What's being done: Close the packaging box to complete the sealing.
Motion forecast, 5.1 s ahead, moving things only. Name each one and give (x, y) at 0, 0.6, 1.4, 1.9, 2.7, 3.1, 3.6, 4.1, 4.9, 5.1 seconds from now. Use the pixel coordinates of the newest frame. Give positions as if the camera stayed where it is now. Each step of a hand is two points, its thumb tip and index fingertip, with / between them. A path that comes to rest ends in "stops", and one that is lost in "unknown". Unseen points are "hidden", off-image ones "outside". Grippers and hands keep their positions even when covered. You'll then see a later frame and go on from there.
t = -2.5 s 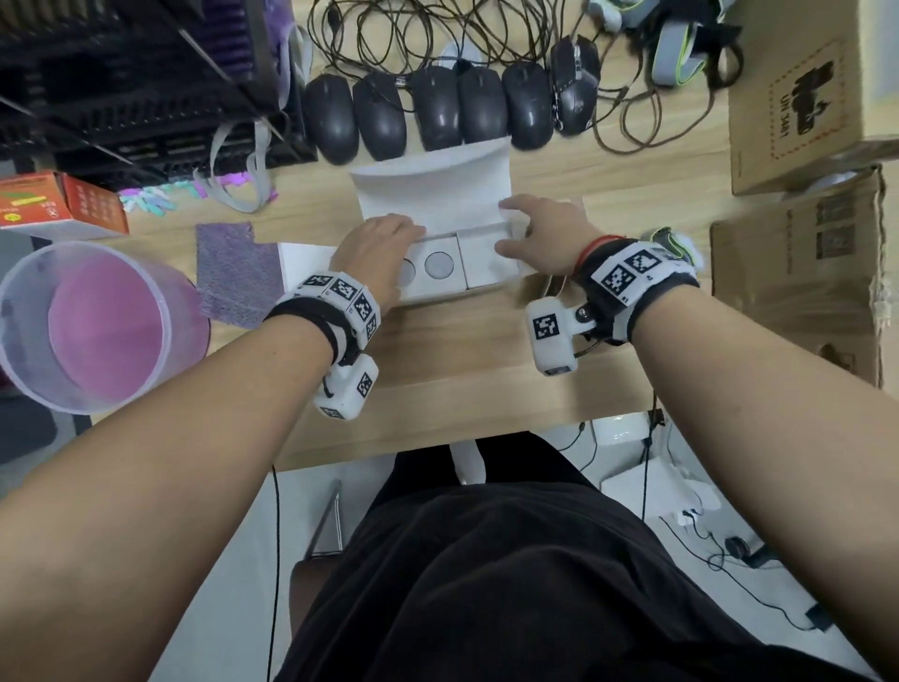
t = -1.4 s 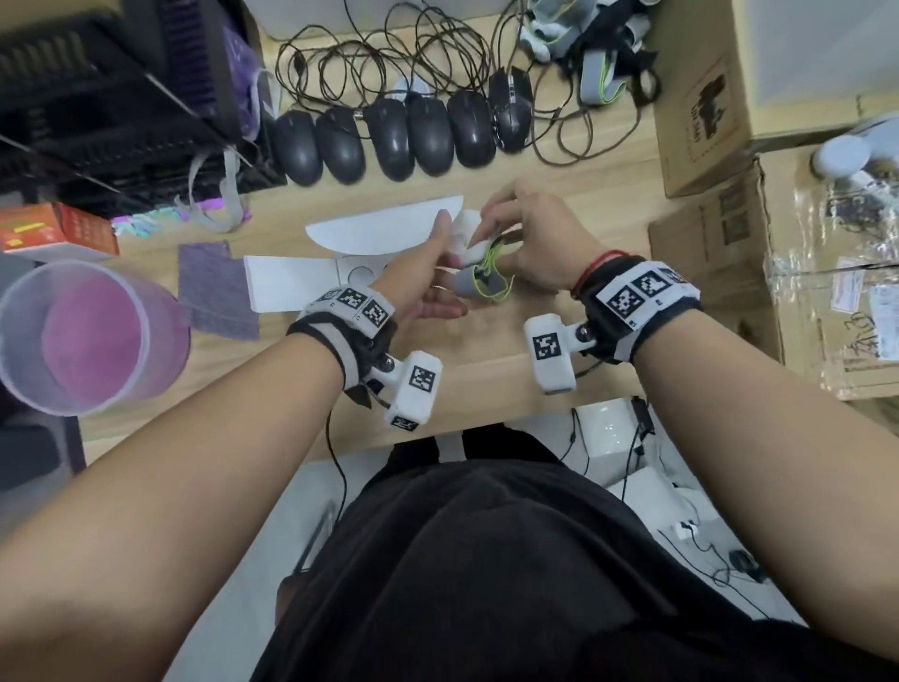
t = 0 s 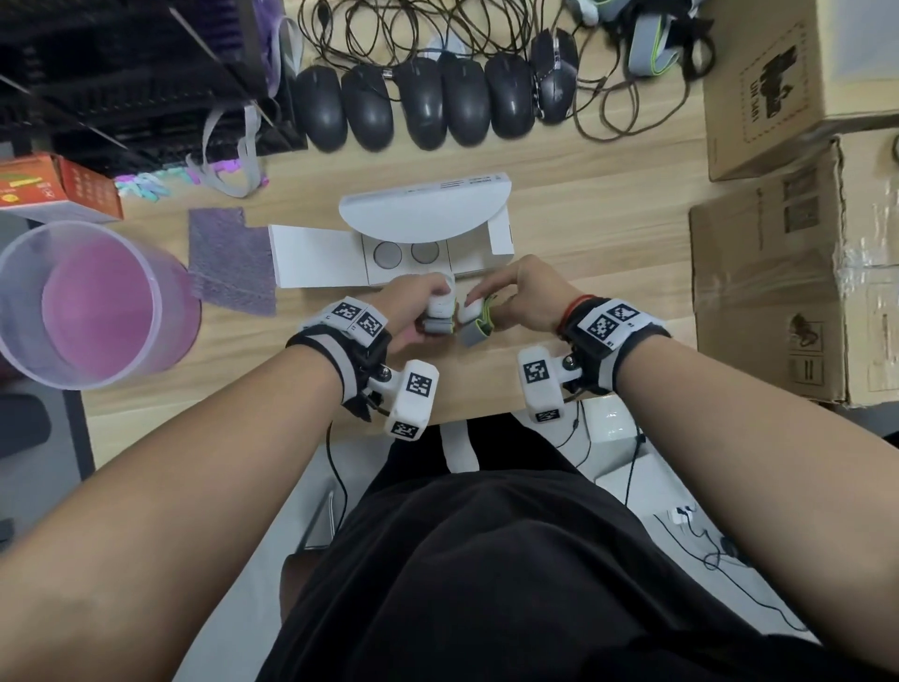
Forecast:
white packaging box: (421, 250) (435, 239) (422, 239) (429, 249) (429, 228) (442, 229) (443, 232) (442, 237) (435, 241) (431, 241)
white tracker with grey-green strap: (440, 308) (424, 254) (393, 211) (411, 206) (450, 209) (497, 187) (496, 224) (496, 235) hidden hidden
white tracker with grey-green strap: (475, 321) (461, 251) (456, 229) (460, 242) (467, 225) (467, 225) (467, 225) (467, 225) hidden hidden
left hand: (445, 289)/(448, 288) (424, 257)/(410, 241) (401, 213)/(381, 152) (412, 208)/(401, 143) (460, 253)/(415, 157) (414, 274)/(420, 148) (406, 275)/(431, 186) (400, 269)/(439, 201) (408, 275)/(435, 208) (400, 274)/(428, 210)
right hand: (495, 319)/(471, 307) (467, 254)/(484, 223) (466, 226)/(472, 211) (471, 243)/(478, 240) (452, 209)/(459, 194) (498, 184)/(503, 164) (495, 217)/(487, 201) (503, 230)/(506, 213) (459, 231)/(484, 214) (458, 230)/(485, 213)

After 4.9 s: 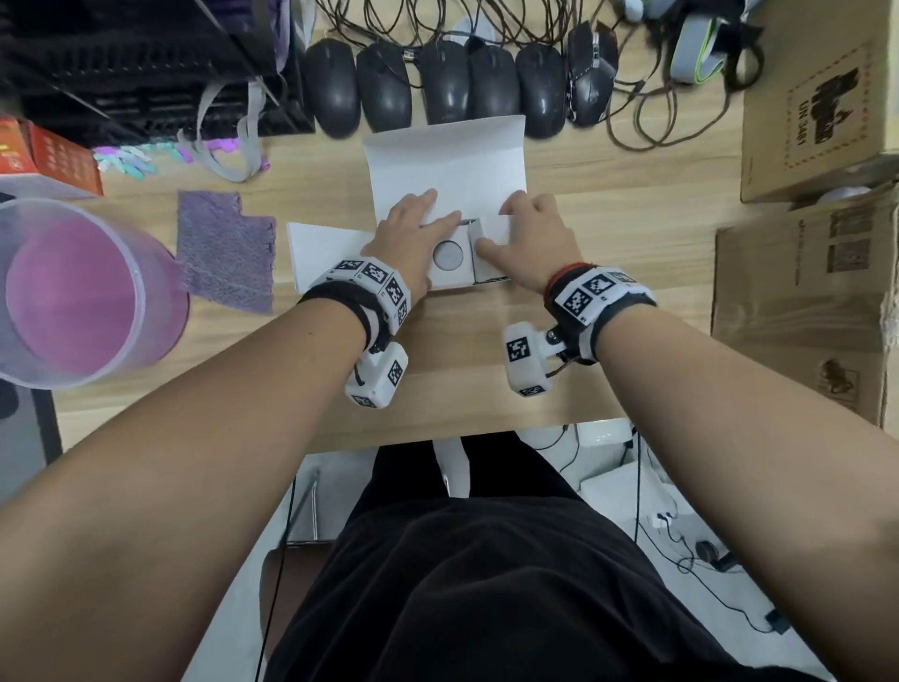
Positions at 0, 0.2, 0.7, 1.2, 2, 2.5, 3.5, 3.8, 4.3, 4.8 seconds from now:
white packaging box: (449, 246) (446, 246) (451, 249) (442, 250) (449, 244) (448, 244) (445, 245) (445, 245) (447, 247) (454, 272)
left hand: (417, 280)/(452, 211) (409, 279)/(444, 212) (410, 259)/(431, 189) (326, 210)/(348, 231) (405, 295)/(437, 212) (396, 264)/(476, 229) (422, 290)/(461, 220) (437, 286)/(458, 234) (428, 314)/(360, 186) (401, 298)/(386, 220)
right hand: (477, 239)/(504, 221) (476, 238)/(504, 220) (463, 255)/(526, 214) (466, 262)/(500, 200) (481, 258)/(501, 177) (474, 264)/(496, 183) (458, 267)/(496, 181) (465, 264)/(498, 178) (486, 239)/(511, 195) (492, 268)/(482, 235)

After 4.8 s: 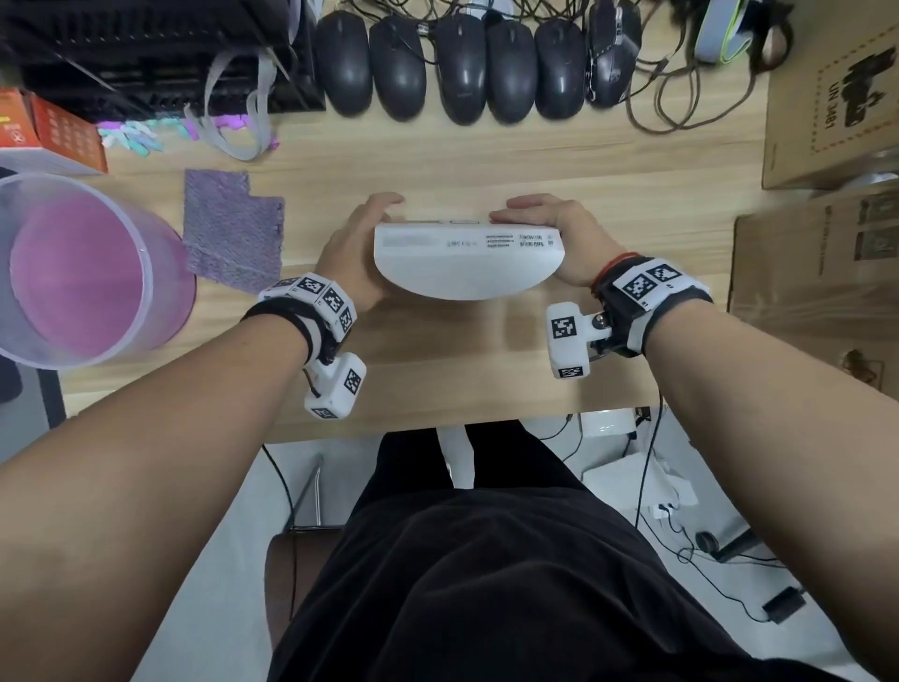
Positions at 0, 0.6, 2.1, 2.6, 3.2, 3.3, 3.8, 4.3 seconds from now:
white packaging box: (468, 256) (455, 232) outside outside outside outside (495, 138) (486, 203)
left hand: (413, 282)/(399, 201) (400, 226)/(419, 197) (499, 9)/outside outside (574, 31)/outside (557, 50)/outside (492, 114)/(486, 129) (438, 197)/(432, 192)
right hand: (507, 253)/(497, 218) (491, 256)/(492, 213) outside outside outside outside (494, 216)/(512, 111) (544, 206)/(558, 182)

